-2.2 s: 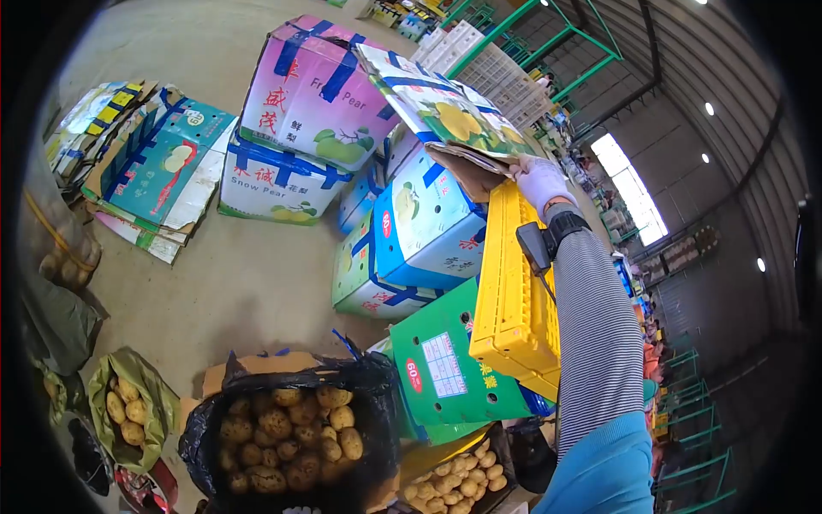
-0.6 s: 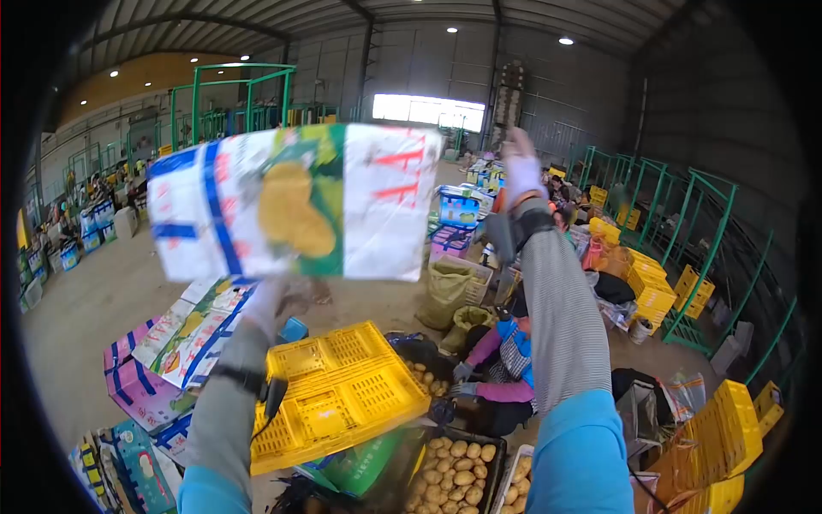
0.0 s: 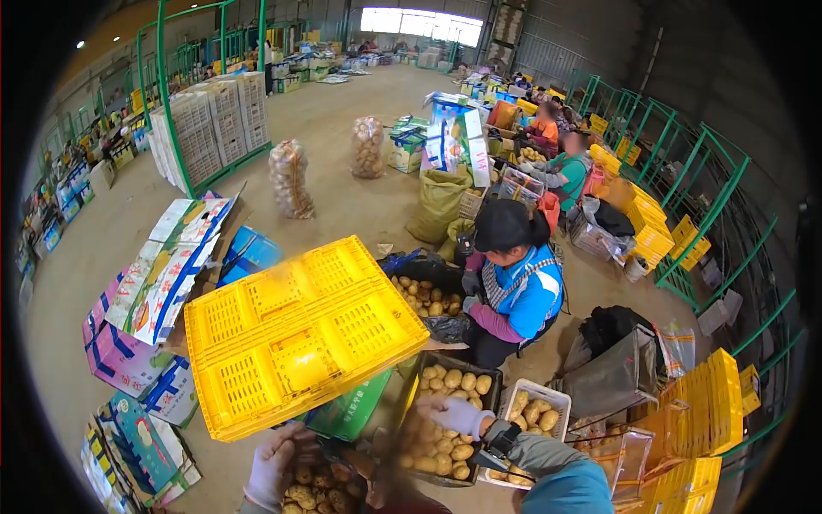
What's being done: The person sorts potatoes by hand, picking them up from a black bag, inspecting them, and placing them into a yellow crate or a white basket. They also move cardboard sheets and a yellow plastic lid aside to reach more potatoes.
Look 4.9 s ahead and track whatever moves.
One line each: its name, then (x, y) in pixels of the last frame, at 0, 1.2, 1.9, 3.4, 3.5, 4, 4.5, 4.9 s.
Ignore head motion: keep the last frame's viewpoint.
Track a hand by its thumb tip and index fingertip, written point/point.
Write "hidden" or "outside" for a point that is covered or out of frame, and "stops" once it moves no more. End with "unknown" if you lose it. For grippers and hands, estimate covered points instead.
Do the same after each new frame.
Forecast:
large oblong potato: hidden (285, 476) outside (308, 512) (310, 511) (310, 504) (311, 509) (432, 477)
left hand: (290, 443)/(300, 426) outside/(267, 513) outside/(306, 511) outside/(297, 507) outside/(297, 507) outside/(292, 508) (297, 512)/(296, 507) (305, 503)/(305, 500)
right hand: (421, 414)/(417, 406) (280, 479)/(285, 467) outside/(312, 502) (311, 508)/(302, 498) (311, 503)/(302, 493) (315, 506)/(304, 495) (316, 507)/(306, 497) (444, 480)/(430, 468)

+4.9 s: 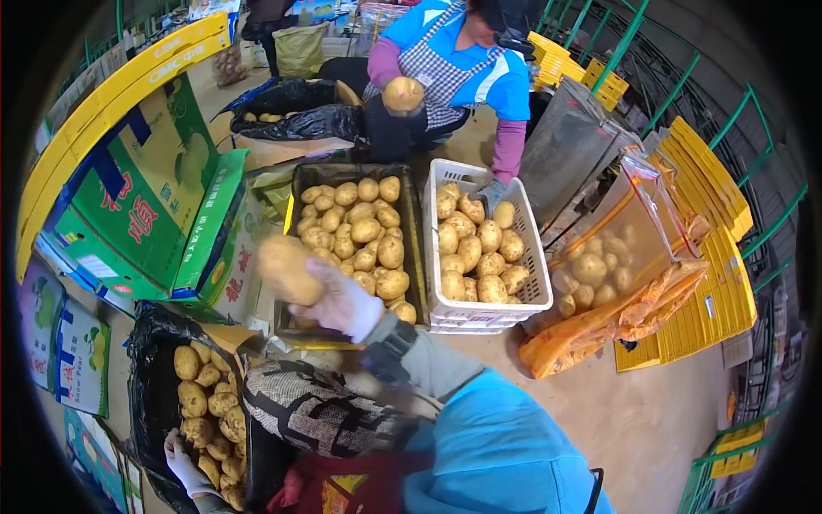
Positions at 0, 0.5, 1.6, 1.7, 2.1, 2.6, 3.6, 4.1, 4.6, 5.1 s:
large oblong potato: (289, 270) (459, 274) (517, 282) (515, 282) (555, 234) hidden hidden hidden hidden hidden
left hand: (175, 436)/(176, 431) (225, 439)/(220, 440) (222, 442)/(214, 443) (224, 442)/(216, 443) (224, 444)/(220, 445) (183, 453)/(183, 449) (123, 499)/(129, 486) (127, 493)/(130, 475) (130, 500)/(131, 481) outside/(135, 499)
right hand: (311, 265)/(285, 257) (480, 271)/(455, 265) (514, 283)/(525, 270) (508, 286)/(524, 271) (570, 227)/(563, 215) (644, 199)/(655, 185) (186, 391)/(196, 379) (216, 382)/(217, 373) (230, 434)/(225, 415) (239, 506)/(227, 500)

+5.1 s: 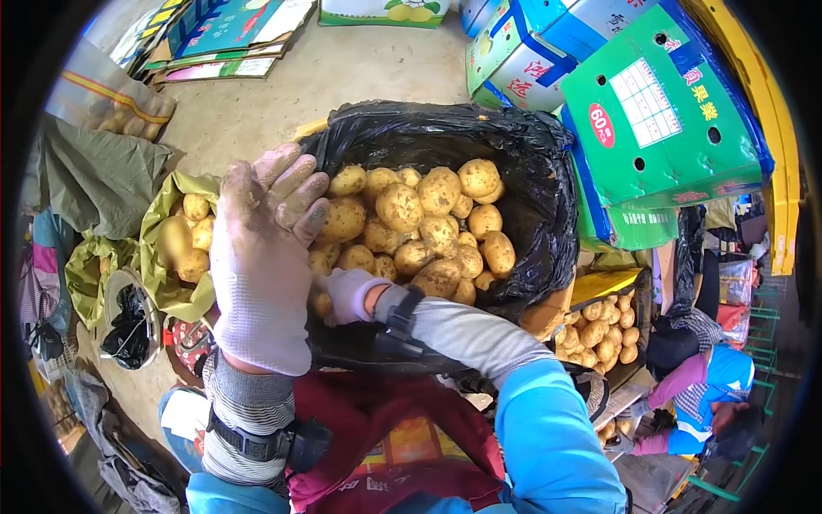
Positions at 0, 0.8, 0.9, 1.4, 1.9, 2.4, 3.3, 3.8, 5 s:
dirt-speckled oval potato: (322, 302) (504, 284) (507, 271) (486, 242) (521, 254) (510, 246) (525, 274) (507, 268) (684, 364)
left hand: (233, 166)/(284, 151) (488, 252)/(506, 247) (501, 263)/(505, 232) (486, 260)/(469, 193) (503, 298)/(512, 207) (493, 242)/(483, 202) (429, 220)/(450, 209) (501, 266)/(509, 236) (472, 266)/(464, 249)
right hand: (334, 321)/(323, 284) (540, 266)/(555, 227) (564, 248)/(570, 218) (535, 233)/(521, 240) (536, 278)/(517, 222) (483, 285)/(535, 212) (499, 314)/(546, 236) (511, 252)/(537, 218) (682, 394)/(687, 334)

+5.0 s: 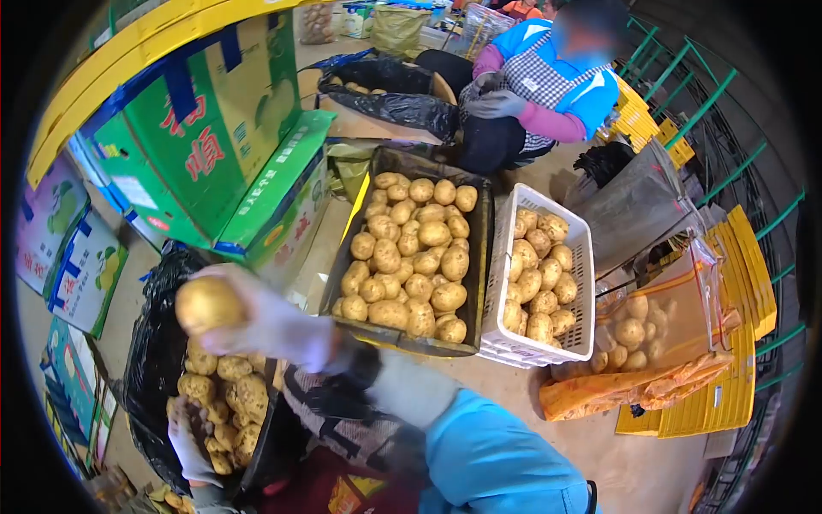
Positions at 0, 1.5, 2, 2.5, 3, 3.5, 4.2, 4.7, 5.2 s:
dirt-speckled round potato: hidden hidden hidden hidden hidden (142, 417) (163, 406) (157, 398) (158, 405)
left hand: (180, 406)/(185, 396) (244, 423)/(237, 425) (170, 424)/(172, 437) (109, 466)/(108, 449) (113, 487)/(108, 471) (134, 441)/(125, 422) (180, 423)/(153, 387) (159, 416)/(145, 390) (145, 406)/(147, 397)
right hand: (205, 347)/(198, 285) (366, 211)/(373, 193) (434, 228)/(442, 233) (181, 341)/(178, 329) (220, 474)/(206, 458) (161, 445)/(124, 393) (145, 374)/(138, 356) (158, 409)/(148, 384) (170, 423)/(145, 390)

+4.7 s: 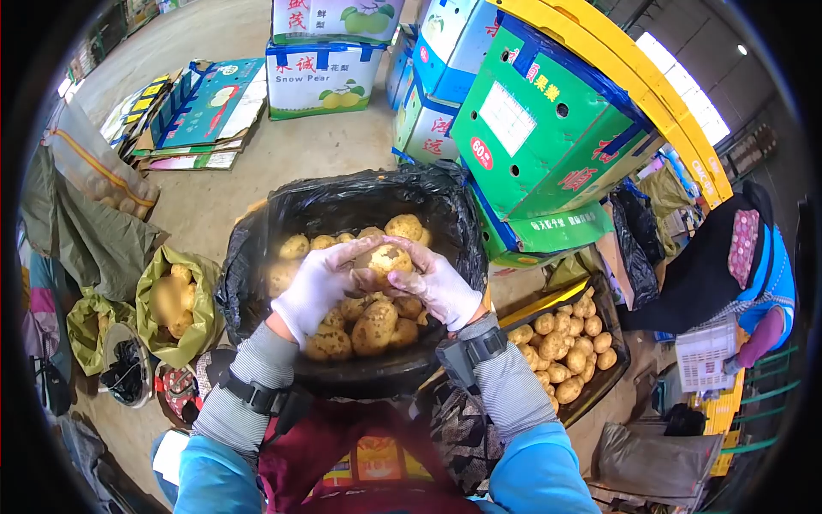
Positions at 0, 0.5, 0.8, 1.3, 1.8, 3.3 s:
dirt-speckled round potato: (389, 263) (379, 267) (377, 261) (373, 258) (379, 256) (588, 331)
left hand: (376, 277)/(379, 242) (371, 253)/(369, 247) (349, 246)/(356, 240) (365, 269)/(364, 229) (368, 289)/(372, 230) (420, 338)/(410, 328)
right hand: (390, 275)/(383, 240) (370, 291)/(378, 242) (370, 287)/(380, 236) (399, 263)/(394, 234) (404, 257)/(397, 237) (580, 331)/(595, 326)

